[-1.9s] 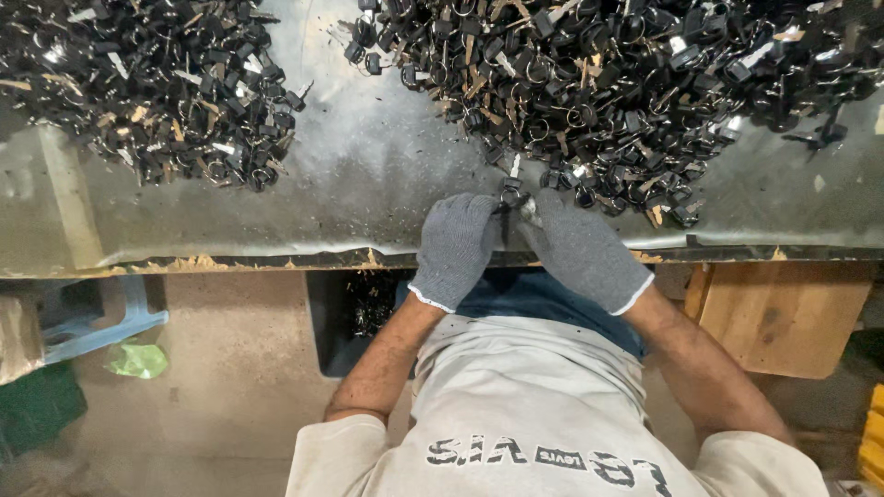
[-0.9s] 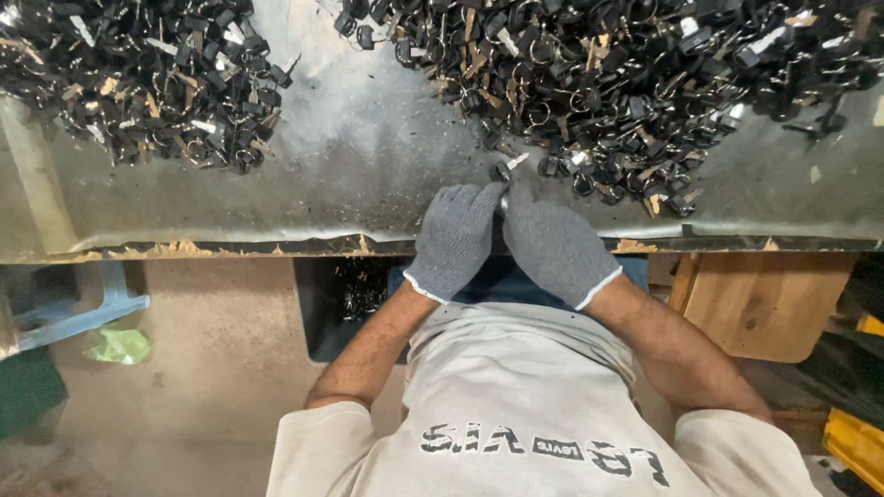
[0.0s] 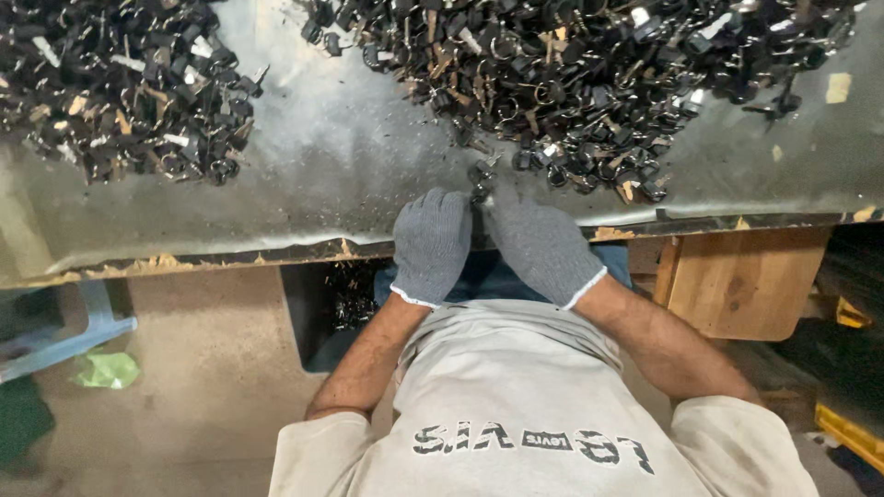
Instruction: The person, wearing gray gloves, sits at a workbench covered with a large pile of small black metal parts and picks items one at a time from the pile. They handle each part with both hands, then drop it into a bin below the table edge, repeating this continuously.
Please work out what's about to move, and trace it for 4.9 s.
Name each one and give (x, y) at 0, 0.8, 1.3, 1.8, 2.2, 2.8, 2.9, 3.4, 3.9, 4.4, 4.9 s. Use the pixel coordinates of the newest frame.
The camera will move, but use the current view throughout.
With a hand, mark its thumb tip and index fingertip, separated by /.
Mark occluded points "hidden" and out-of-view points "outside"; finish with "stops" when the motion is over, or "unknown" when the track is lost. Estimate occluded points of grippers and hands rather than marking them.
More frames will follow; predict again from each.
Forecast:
black-headed keys on a ring: hidden hidden (468, 179) (481, 175) (478, 182) (485, 174) (485, 171) (471, 169) (478, 177) (479, 188) hidden
small metal hand tool: hidden hidden (460, 235) (493, 201) (495, 193) hidden hidden hidden (492, 201) (493, 195) (487, 192)
left hand: (465, 210)/(462, 199) (475, 211)/(461, 216) (473, 176)/(493, 142) (463, 204)/(462, 186) (461, 210)/(465, 189) (466, 209)/(468, 193) (467, 208)/(467, 192) (461, 212)/(465, 175) (464, 211)/(462, 196) (471, 208)/(465, 206) (445, 137)/(433, 115)
right hand: (494, 214)/(511, 164) (504, 203)/(505, 173) (461, 251)/(468, 227) (489, 223)/(504, 204) (496, 209)/(512, 194) (503, 195)/(514, 190) (492, 207)/(504, 196) (498, 215)/(507, 206) (496, 217)/(501, 165) (498, 211)/(512, 191) (489, 213)/(500, 166)

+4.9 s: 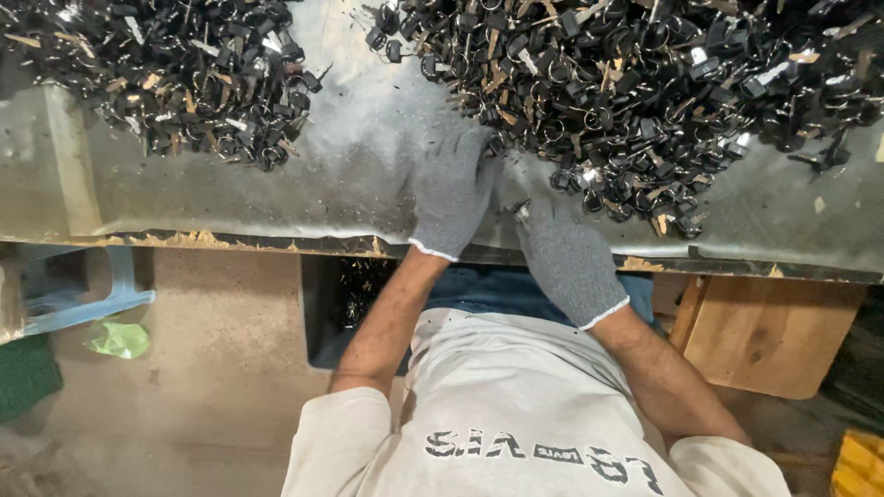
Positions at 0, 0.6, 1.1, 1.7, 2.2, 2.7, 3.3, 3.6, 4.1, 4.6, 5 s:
black-headed keys on a ring: (493, 145) (500, 185) (505, 190) (510, 207) (506, 201) (509, 198) (504, 187) (507, 190) (520, 188) (512, 178) (515, 188)
small metal hand tool: (522, 211) (517, 215) (520, 208) (526, 221) (510, 240) (519, 215) (522, 212) (523, 210) hidden hidden hidden
left hand: (490, 153)/(482, 130) (490, 214)/(486, 192) (492, 222)/(495, 206) (492, 226)/(484, 222) (496, 219)/(489, 200) (496, 217)/(492, 202) (496, 212)/(495, 202) (500, 214)/(496, 186) (496, 222)/(502, 202) (491, 216)/(495, 187) (494, 225)/(506, 201)
right hand: (522, 231)/(538, 187) (516, 235)/(533, 193) (517, 223)/(520, 170) (526, 242)/(538, 191) (511, 256)/(518, 225) (518, 231)/(538, 185) (533, 219)/(544, 212) (522, 227)/(533, 190) (527, 216)/(536, 208) (520, 219)/(535, 174) (521, 233)/(527, 219)

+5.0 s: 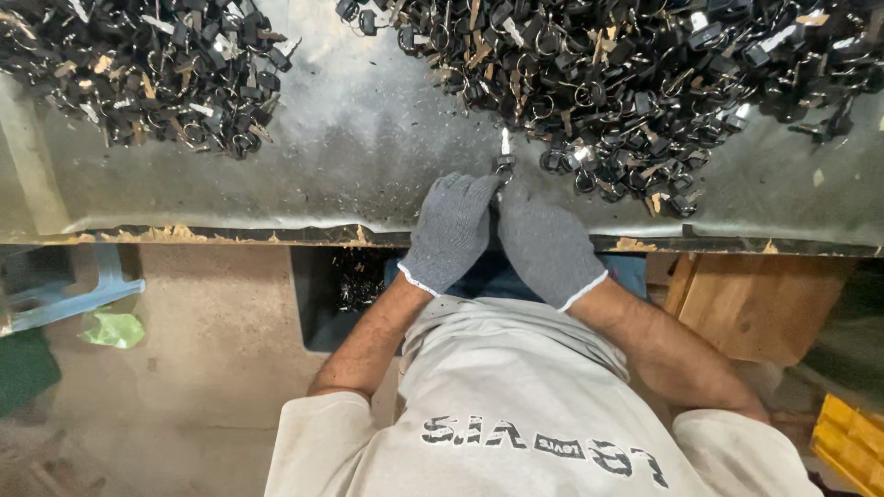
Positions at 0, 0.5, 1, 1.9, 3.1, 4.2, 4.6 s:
black-headed keys on a ring: (358, 15) (358, 15) (358, 15) (405, 92) (504, 167) stops
left hand: (483, 206)/(494, 180) (486, 200)/(478, 195) (491, 207)/(480, 210) (400, 121)/(392, 110) (483, 201)/(482, 185) (482, 195)/(488, 179) (482, 193)/(485, 172)
right hand: (511, 212)/(517, 198) (525, 218)/(532, 201) (519, 201)/(534, 187) (514, 210)/(530, 160) (501, 211)/(511, 175) (525, 196)/(528, 179) (513, 198)/(515, 172)

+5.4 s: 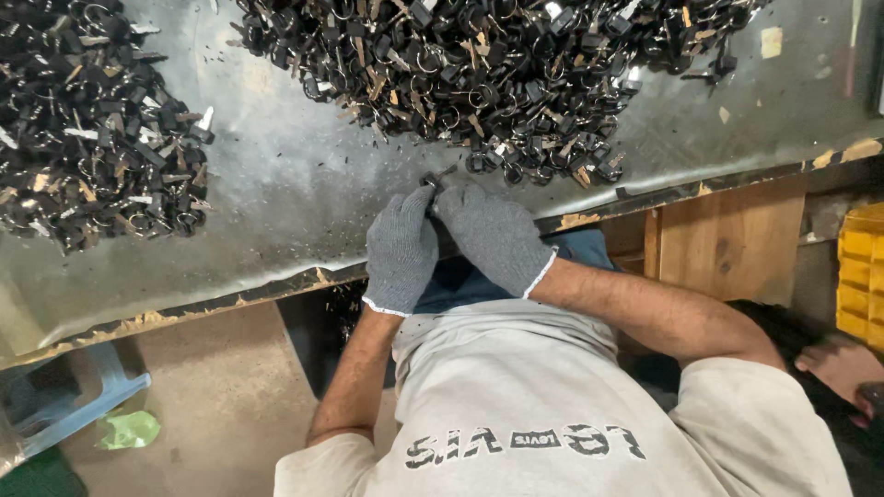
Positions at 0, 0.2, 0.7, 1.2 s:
black-headed keys on a ring: (431, 185) (433, 185) (443, 200) (437, 198)
left hand: (425, 221)/(427, 190) (425, 222)/(431, 191) (427, 220)/(421, 218) (438, 226)/(431, 228)
right hand: (454, 213)/(456, 201) (457, 217)/(462, 193) (477, 222)/(476, 207) (452, 229)/(456, 196)

